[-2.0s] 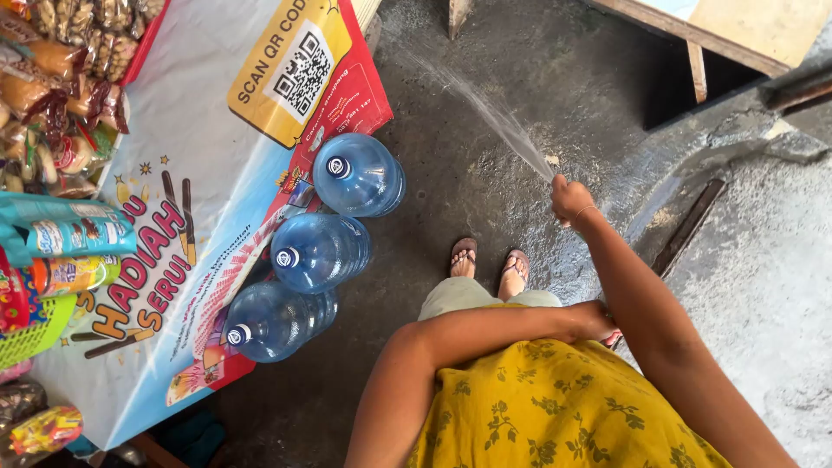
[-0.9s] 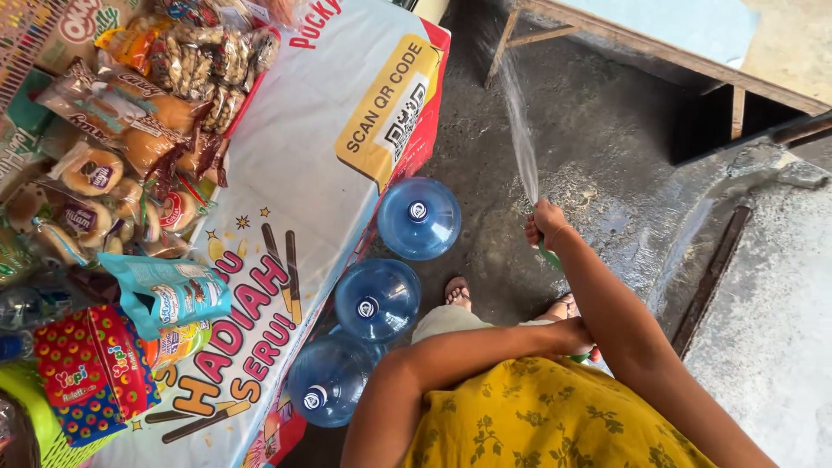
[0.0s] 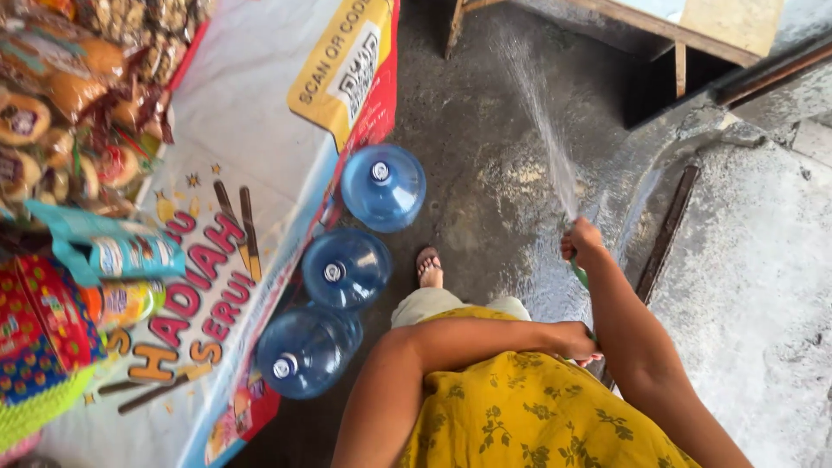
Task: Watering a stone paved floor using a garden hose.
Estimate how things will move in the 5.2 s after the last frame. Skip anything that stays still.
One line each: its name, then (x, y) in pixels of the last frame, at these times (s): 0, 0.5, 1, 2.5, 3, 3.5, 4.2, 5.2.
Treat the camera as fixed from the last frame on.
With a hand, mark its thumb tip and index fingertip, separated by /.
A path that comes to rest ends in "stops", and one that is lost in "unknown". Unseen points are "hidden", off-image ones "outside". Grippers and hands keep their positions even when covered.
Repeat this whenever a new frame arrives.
green garden hose: (580, 274) (547, 374) (489, 364) outside (378, 264) (375, 268) outside (657, 462)
left hand: (607, 353)/(589, 362) (639, 421)/(636, 413) (583, 382)/(578, 378) (499, 285)/(509, 282) (463, 291)/(474, 281) (392, 341)/(408, 331) (518, 314)/(524, 312) outside
right hand: (571, 219)/(572, 232) (540, 306)/(551, 326) (477, 270)/(497, 294) (346, 254)/(363, 251) (321, 277)/(333, 273) (318, 277)/(335, 276) (392, 230)/(416, 237) (663, 389)/(655, 401)

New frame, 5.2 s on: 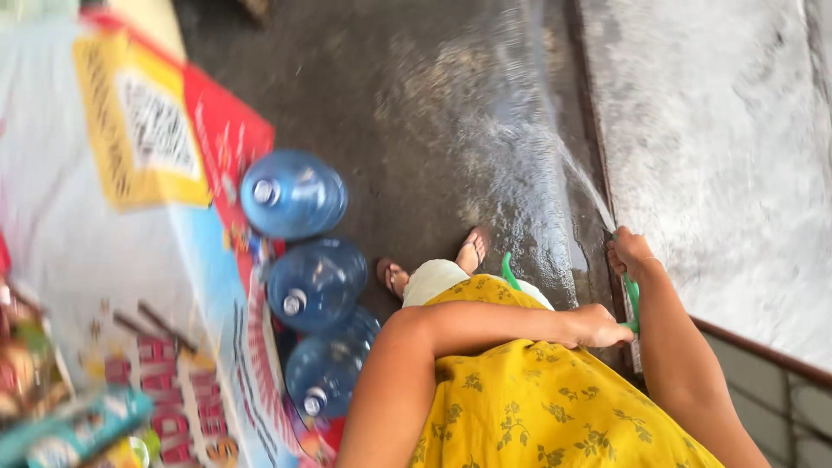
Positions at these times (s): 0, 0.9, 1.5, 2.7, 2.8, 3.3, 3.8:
green garden hose: (633, 299) (671, 186) (701, 180) (812, 151) (817, 147) (817, 141) (777, 166)
left hand: (633, 340)/(617, 348) (650, 209)/(629, 219) (689, 200)/(662, 202) outside/(775, 144) outside/(775, 143) outside/(774, 140) (817, 155)/(756, 157)
right hand: (616, 228)/(613, 245) (699, 128)/(680, 137) (718, 130)/(699, 141) (797, 108)/(785, 117) (802, 103)/(790, 113) (805, 98)/(796, 110) (761, 141)/(752, 148)

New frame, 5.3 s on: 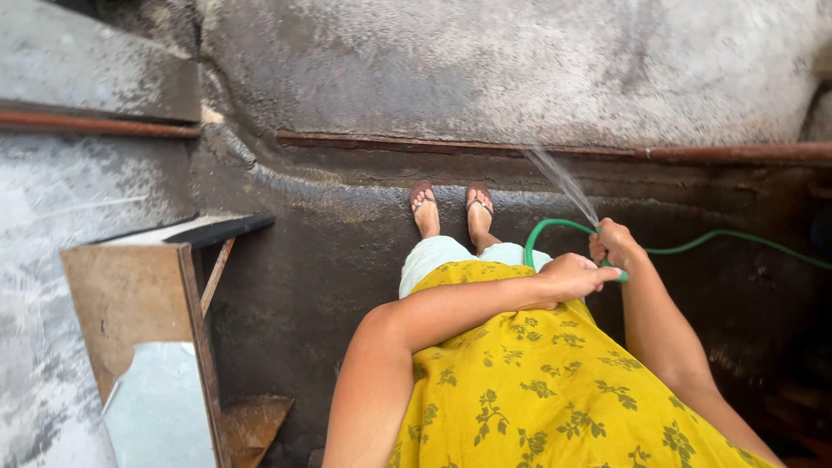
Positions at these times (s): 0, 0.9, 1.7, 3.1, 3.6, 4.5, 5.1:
green garden hose: (546, 225) (555, 221) (574, 224) (579, 252) (527, 226) (686, 107) (683, 131)
left hand: (622, 274)/(594, 294) (605, 281)/(577, 297) (570, 278)/(557, 289) (541, 248)/(531, 259) (529, 226)/(520, 237) (712, 80)/(692, 98) (748, 85)/(745, 101)
right hand: (596, 224)/(598, 236) (572, 240)/(569, 255) (604, 217)/(599, 232) (577, 198)/(561, 205) (567, 203)/(556, 209) (729, 107)/(717, 105) (693, 136)/(674, 136)

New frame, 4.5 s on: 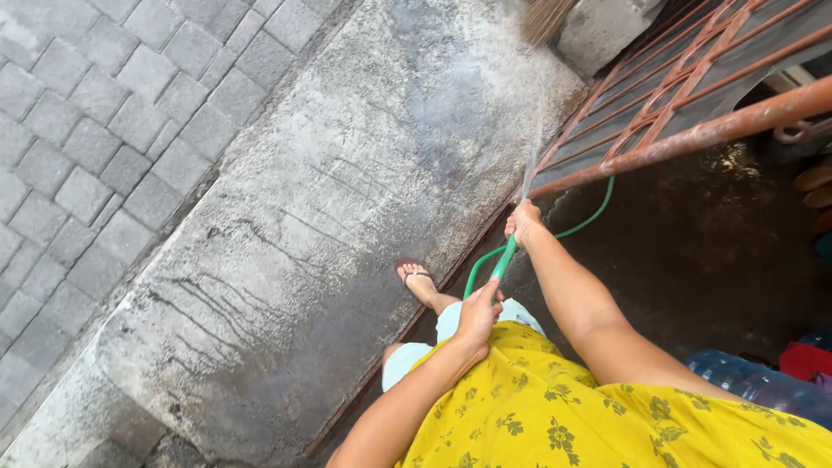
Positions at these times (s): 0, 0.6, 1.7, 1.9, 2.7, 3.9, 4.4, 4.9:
green garden hose: (503, 261) (520, 270) (497, 264) (493, 266) (484, 254) (426, 251) (418, 253) (420, 254)
left hand: (496, 279)/(499, 298) (516, 267)/(526, 279) (483, 274)/(497, 286) (479, 276)/(495, 287) (474, 267)/(491, 276) (419, 267)/(442, 277) stops
right hand: (524, 200)/(517, 212) (529, 225)/(519, 239) (465, 236)/(489, 255) (469, 242)/(488, 257) (447, 240)/(471, 248) (378, 239)/(398, 237) (364, 251)/(394, 250) (368, 260)/(397, 255)

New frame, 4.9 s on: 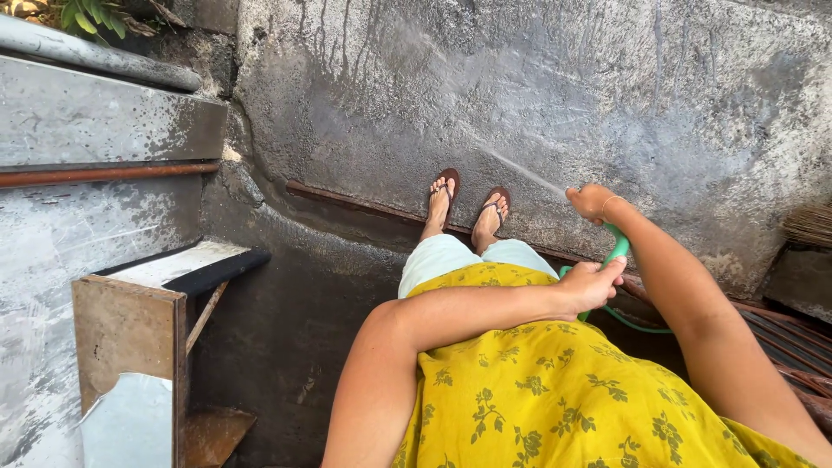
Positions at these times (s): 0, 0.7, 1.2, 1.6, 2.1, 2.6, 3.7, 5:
green garden hose: (620, 246) (616, 239) (613, 231) (612, 230) (611, 228) (619, 234) (627, 241) (629, 245)
right hand: (566, 189)/(583, 215) (562, 168)/(575, 190) (547, 160)/(562, 183) (538, 158)/(548, 177) (551, 143)/(556, 168) (559, 152)/(561, 174) (575, 165)/(579, 188) (595, 168)/(591, 193)

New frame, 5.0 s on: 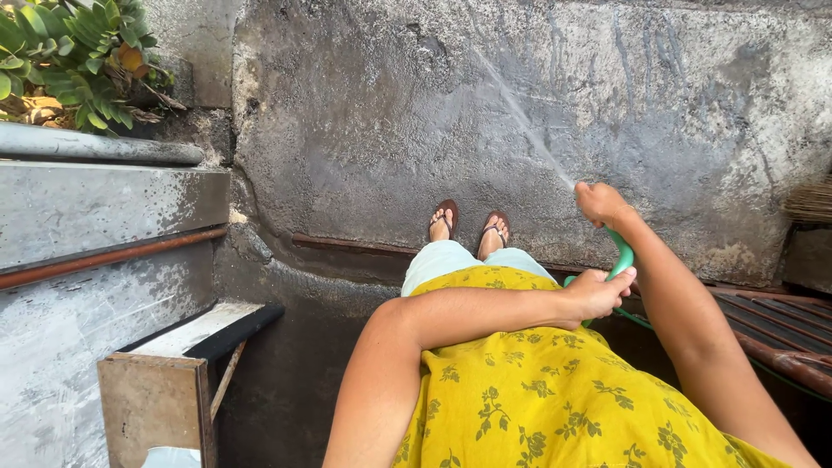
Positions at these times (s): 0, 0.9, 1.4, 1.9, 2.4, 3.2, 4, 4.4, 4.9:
green garden hose: (624, 252) (620, 264) (621, 268) (617, 268) (615, 270) (628, 273) (638, 284) (633, 294) (638, 310)
left hand: (633, 269)/(626, 296) (630, 274)/(622, 299) (631, 277)/(622, 302) (629, 275)/(620, 299) (627, 276)/(619, 300) (640, 284)/(626, 308) (651, 296)/(635, 318) (656, 308)/(640, 328) (659, 325)/(641, 343)
right hand: (578, 182)/(579, 207) (584, 200)/(589, 231) (585, 207)/(588, 235) (595, 206)/(593, 236) (602, 212)/(593, 235) (604, 206)/(598, 224) (624, 224)/(617, 240) (629, 245)/(619, 261) (635, 263)/(625, 277)

